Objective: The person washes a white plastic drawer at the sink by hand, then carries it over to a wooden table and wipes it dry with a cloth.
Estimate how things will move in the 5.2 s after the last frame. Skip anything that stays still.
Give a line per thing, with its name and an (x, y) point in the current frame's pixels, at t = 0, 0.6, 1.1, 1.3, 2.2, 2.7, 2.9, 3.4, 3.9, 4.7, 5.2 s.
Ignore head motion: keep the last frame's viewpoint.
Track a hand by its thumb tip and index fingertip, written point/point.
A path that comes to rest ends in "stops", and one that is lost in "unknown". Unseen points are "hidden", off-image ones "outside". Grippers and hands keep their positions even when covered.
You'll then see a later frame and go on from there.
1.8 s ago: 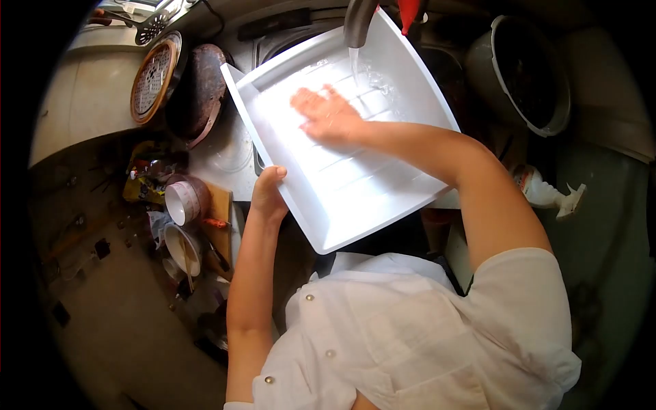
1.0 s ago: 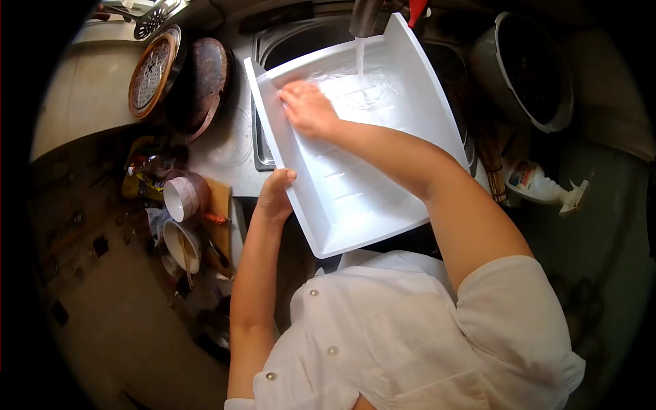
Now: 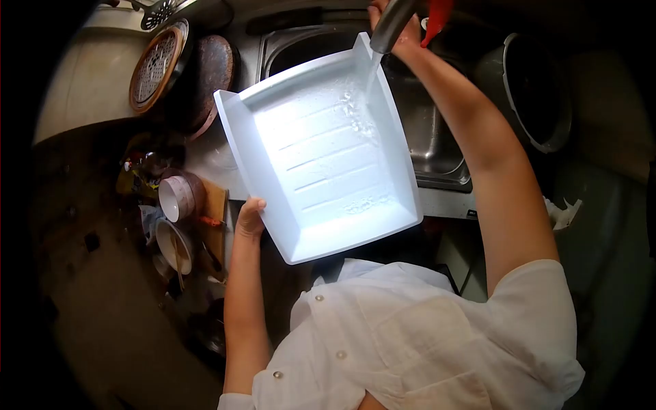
white plastic drawer: (321, 152) (327, 167) (327, 174) stops
left hand: (265, 201)/(279, 179) (276, 209)/(291, 187) (278, 208)/(291, 183) (279, 208)/(289, 180) (279, 208)/(286, 176) stops
right hand: (355, 26)/(352, 19) (391, 73)/(382, 55) (339, 116)/(346, 94) (344, 105)/(355, 90) (306, 162)/(290, 152) (304, 172)/(288, 165) (299, 169)/(286, 158) (296, 167)/(287, 158) (300, 181)/(291, 170) (306, 124)/(306, 105) (281, 146)/(271, 131)

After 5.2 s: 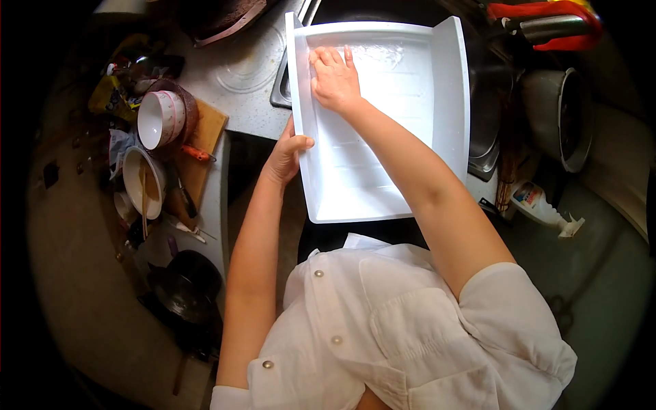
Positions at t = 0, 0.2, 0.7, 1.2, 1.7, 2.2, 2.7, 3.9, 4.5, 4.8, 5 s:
right hand: (318, 77)/(311, 58) (330, 67)/(328, 48) (325, 73)/(316, 58) (325, 76)/(318, 57) (327, 68)/(322, 50) (330, 74)/(320, 57) (329, 68)/(317, 50) (327, 81)/(327, 60) (343, 56)/(373, 40) (319, 71)/(319, 53) (321, 70)/(314, 57)

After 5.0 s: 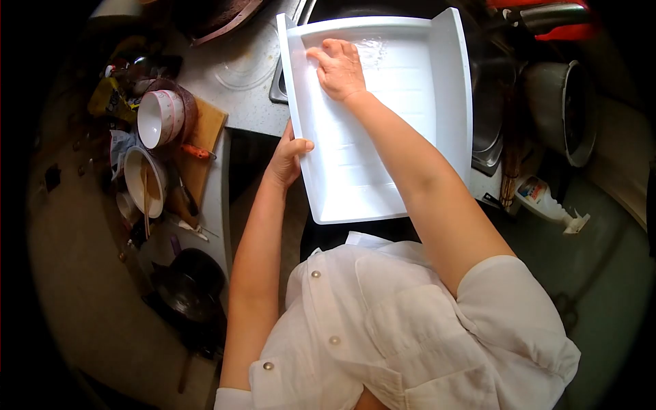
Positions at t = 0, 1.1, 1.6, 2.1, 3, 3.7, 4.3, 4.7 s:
white plastic drawer: (376, 118) (377, 117) (378, 119) (378, 118) (377, 120) (378, 120) (377, 118) (387, 93)
left hand: (313, 146)/(313, 114) (316, 142)/(314, 111) (315, 144)/(312, 111) (315, 144)/(315, 110) (315, 143)/(315, 111) (315, 145)/(316, 110) (310, 146)/(314, 114) (296, 121)/(310, 101)
right hand: (319, 64)/(311, 52) (379, 61)/(399, 45) (388, 63)/(400, 50) (334, 83)/(339, 58) (353, 162)/(339, 153) (362, 170)/(335, 161) (369, 140)/(350, 118) (485, 93)/(482, 68)

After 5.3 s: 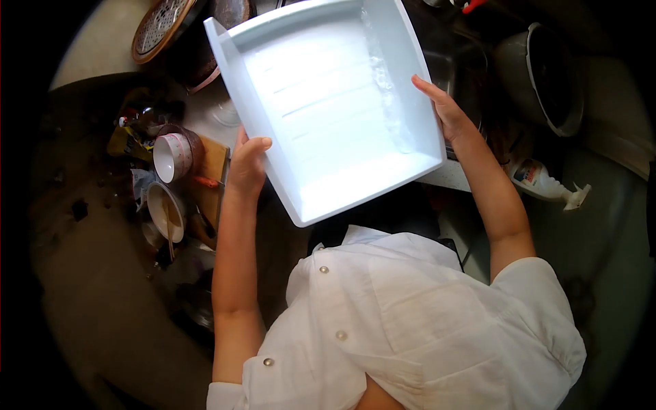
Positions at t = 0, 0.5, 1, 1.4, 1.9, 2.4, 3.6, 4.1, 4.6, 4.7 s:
white plastic drawer: (328, 107) (343, 114) (328, 96) (325, 81) (326, 69) (317, 68) (314, 74) (307, 89) (300, 128) (301, 130)
left hand: (270, 138)/(270, 111) (257, 100)/(266, 97) (284, 2)/(273, 24) outside outside outside outside outside (165, 131)/(187, 116) (198, 165)/(206, 135)
right hand: (412, 76)/(404, 80) (423, 72)/(415, 91) (421, 82)/(385, 90) (387, 111)/(368, 115) (384, 104)/(364, 107) (380, 105)/(359, 108) (372, 115)/(351, 119) (374, 123)/(350, 126) (382, 139)/(372, 118) (381, 144)/(382, 110)

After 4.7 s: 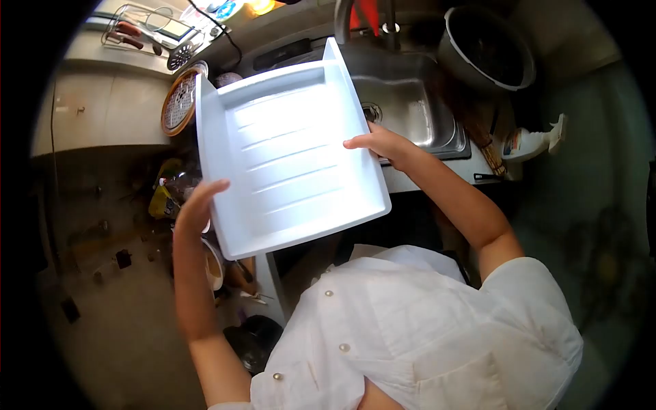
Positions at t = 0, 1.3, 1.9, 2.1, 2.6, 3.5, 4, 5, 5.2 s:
white plastic drawer: (290, 154) (288, 156) (251, 305) (258, 363) outside outside (559, 383) hidden hidden
left hand: (224, 183)/(230, 173) (247, 199)/(221, 192) (256, 373)/(244, 359) (281, 405)/(270, 394) outside (508, 406)/(512, 398) (559, 376)/(559, 367) unknown
right hand: (342, 145)/(348, 130) (356, 112)/(353, 112) (305, 198)/(298, 186) (285, 305)/(277, 284) outside outside (538, 405)/(542, 400) unknown

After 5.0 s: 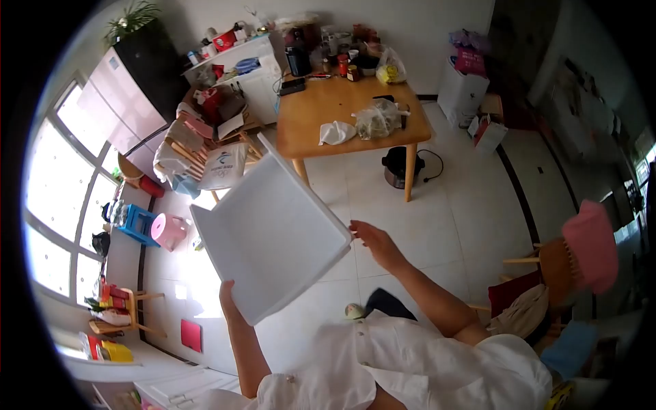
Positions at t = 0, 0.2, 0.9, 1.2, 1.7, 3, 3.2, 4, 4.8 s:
white plastic drawer: (269, 236) (270, 174) (324, 80) (373, 87) (380, 95) (318, 85) (299, 95) (313, 107) (317, 101)
white cloth: (336, 132) (336, 132) (336, 132) (336, 132) (336, 132) (335, 132) (335, 131) (366, 88) (317, 119)
left hand: (230, 282)/(239, 272) (231, 205)/(236, 206) (288, 90)/(289, 95) (318, 86)/(319, 87) (338, 104)/(339, 104) (291, 89)/(291, 93) (273, 91)/(272, 93) (287, 111)/(287, 115) (291, 109)/(291, 103)
right hand: (359, 231)/(351, 225) (372, 190)/(371, 187) (352, 89)/(356, 91) (380, 93)/(393, 99) (375, 91)/(391, 101) (332, 89)/(342, 93) (330, 115)/(334, 111) (366, 73)/(364, 74) (310, 112)/(308, 104)

